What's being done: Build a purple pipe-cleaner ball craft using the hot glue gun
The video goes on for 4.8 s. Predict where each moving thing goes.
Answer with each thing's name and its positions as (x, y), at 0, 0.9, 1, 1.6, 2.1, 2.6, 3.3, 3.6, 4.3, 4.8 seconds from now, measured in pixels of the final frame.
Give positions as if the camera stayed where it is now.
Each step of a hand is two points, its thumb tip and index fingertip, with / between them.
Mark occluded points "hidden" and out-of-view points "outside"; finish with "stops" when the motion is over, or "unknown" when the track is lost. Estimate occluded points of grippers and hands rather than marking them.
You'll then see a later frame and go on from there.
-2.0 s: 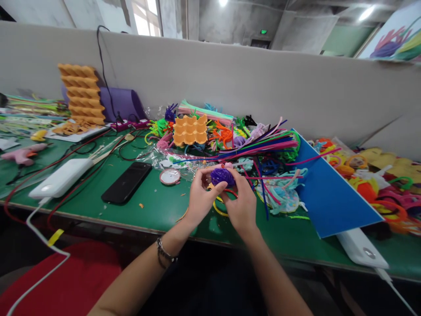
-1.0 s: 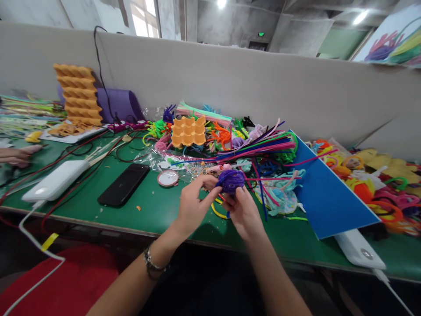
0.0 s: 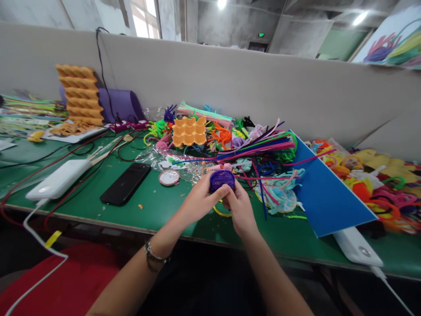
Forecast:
purple pipe-cleaner ball with blue stem: (222, 182) (207, 171) (204, 169) (206, 176) (208, 182) (212, 182) (214, 189) (212, 192) (215, 211) (215, 219)
left hand: (230, 185)/(227, 171) (198, 161)/(219, 167) (197, 162)/(218, 169) (201, 168)/(213, 174) (210, 176)/(216, 178) (215, 179)/(219, 181) (217, 184)/(222, 185) (214, 191)/(219, 193) (218, 226)/(228, 210) (216, 232)/(226, 217)
right hand: (222, 183)/(219, 176) (216, 189)/(217, 172) (216, 189)/(210, 183) (218, 186)/(214, 188) (220, 187)/(220, 189) (222, 190)/(225, 192) (225, 195)/(225, 196) (228, 197)/(228, 199) (233, 207)/(232, 205) (230, 212)/(229, 212)

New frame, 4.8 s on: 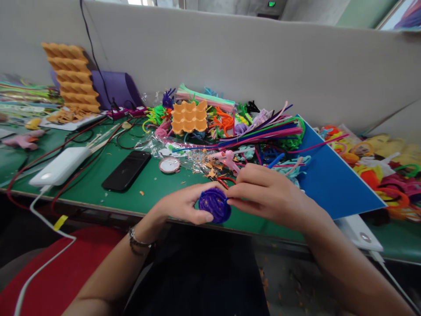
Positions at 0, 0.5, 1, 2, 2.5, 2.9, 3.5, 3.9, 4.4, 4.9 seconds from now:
purple pipe-cleaner ball with blue stem: (214, 205) (215, 211) (216, 211) (214, 204) (219, 184) (208, 179) (203, 170) (206, 177) (201, 178) (200, 177)
left hand: (216, 218)/(227, 203) (214, 227)/(226, 211) (216, 228)/(225, 216) (213, 223)/(204, 209) (217, 200)/(220, 191) (209, 191)/(214, 180) (206, 172)/(211, 164) (207, 172)/(210, 176) (200, 175)/(206, 177) (203, 185)/(205, 180)
right hand: (230, 198)/(229, 199) (226, 204)/(225, 204) (223, 204)/(225, 205) (223, 206)/(206, 197) (224, 189)/(208, 177) (216, 183)/(203, 175) (209, 176)/(206, 166) (209, 181)/(211, 175) (209, 181)/(204, 175) (207, 178)/(212, 185)

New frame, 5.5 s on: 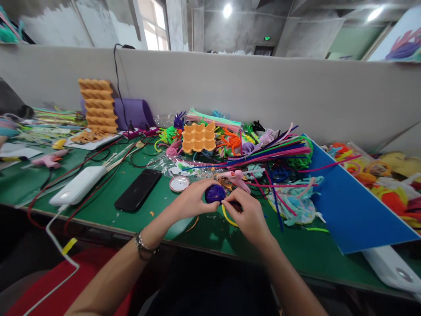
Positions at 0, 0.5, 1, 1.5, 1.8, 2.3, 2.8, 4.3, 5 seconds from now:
purple pipe-cleaner ball with blue stem: (215, 195) (218, 193) (217, 192) (209, 188) (210, 183) (203, 177) (212, 181) (226, 182) (227, 183)
scissors with yellow and red handles: (230, 210) (230, 210) (230, 210) (230, 210) (230, 204) (250, 209) (234, 197) (240, 201) (242, 202)
left hand: (218, 202)/(223, 189) (219, 200)/(225, 187) (220, 199)/(225, 187) (210, 192)/(215, 181) (209, 187)/(213, 175) (206, 181)/(206, 170) (216, 184)/(214, 173) (227, 188)/(228, 173) (230, 189)/(231, 176)
right hand: (225, 199)/(226, 206) (228, 199)/(227, 203) (226, 195)/(225, 198) (245, 195)/(241, 198) (235, 211)/(232, 206) (261, 218)/(255, 212) (234, 209)/(235, 196) (233, 207)/(243, 211) (236, 206)/(240, 213)

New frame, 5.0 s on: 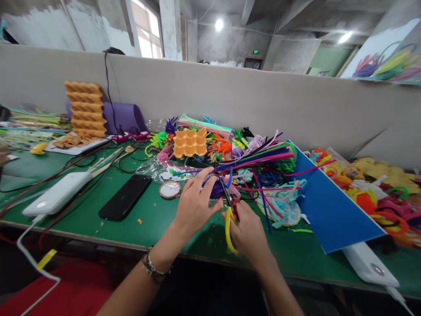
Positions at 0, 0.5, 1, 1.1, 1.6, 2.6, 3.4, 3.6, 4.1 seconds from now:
purple pipe-cleaner ball with blue stem: (216, 188) (215, 187) (201, 184) (203, 188) (223, 213) (218, 208) (216, 202) (217, 202) (216, 207)
scissors with yellow and red handles: (230, 205) (232, 207) (233, 210) (234, 211) (236, 216) stops
left hand: (218, 193)/(219, 180) (215, 192)/(216, 179) (199, 190)/(199, 176) (200, 191)/(201, 179) (217, 218)/(231, 206) (215, 218)/(224, 191) (214, 211)/(223, 187) (217, 212)/(226, 189) (221, 219)/(227, 194)
right hand: (225, 210)/(229, 217) (228, 207)/(227, 216) (239, 215)/(238, 213) (240, 211)/(238, 207) (229, 217)/(226, 202) (224, 216)/(228, 211) (221, 209)/(224, 212) (220, 209)/(223, 213) (219, 208)/(221, 204)

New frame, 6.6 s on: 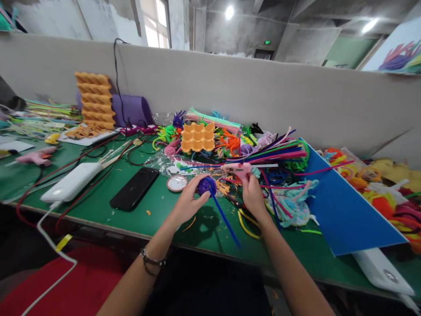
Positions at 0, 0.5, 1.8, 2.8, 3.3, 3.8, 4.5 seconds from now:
purple pipe-cleaner ball with blue stem: (207, 187) (209, 184) (209, 186) (210, 188) (206, 191) (210, 194) (213, 193)
pink hot glue gun: (241, 171) (258, 180) (251, 183) (254, 189) (271, 178) (250, 186) (247, 188)
left hand: (208, 191)/(211, 176) (211, 188)/(211, 173) (212, 189)/(213, 175) (213, 190)/(215, 178) (208, 193)/(211, 182) (213, 196)/(215, 184) (216, 198)/(216, 185)
right hand: (244, 178)/(241, 175) (246, 190)/(257, 189) (256, 191)/(255, 176) (255, 191)/(258, 189) (267, 185)/(273, 179) (253, 194)/(250, 190) (255, 201)/(258, 192)

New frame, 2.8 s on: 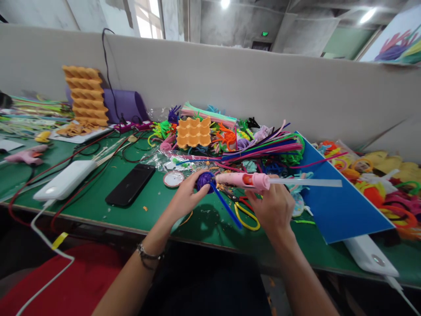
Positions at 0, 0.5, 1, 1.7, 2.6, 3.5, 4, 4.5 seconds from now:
purple pipe-cleaner ball with blue stem: (205, 183) (201, 186) (206, 188) (208, 188) (210, 190) (217, 195) (218, 199) (220, 202)
pink hot glue gun: (249, 182) (267, 171) (246, 180) (243, 181) (234, 197) stops
left hand: (208, 184)/(211, 172) (204, 188)/(207, 177) (209, 190)/(211, 179) (212, 192)/(212, 179) (212, 193)/(213, 179) (219, 200)/(221, 183) (221, 204)/(225, 188) (222, 207)/(229, 190)
right hand: (249, 184)/(253, 182) (262, 178)/(268, 173) (249, 187)/(247, 183) (251, 194)/(254, 185) (242, 206)/(241, 199) (229, 204)/(227, 204) (233, 202)/(227, 201) (233, 200)/(231, 203)

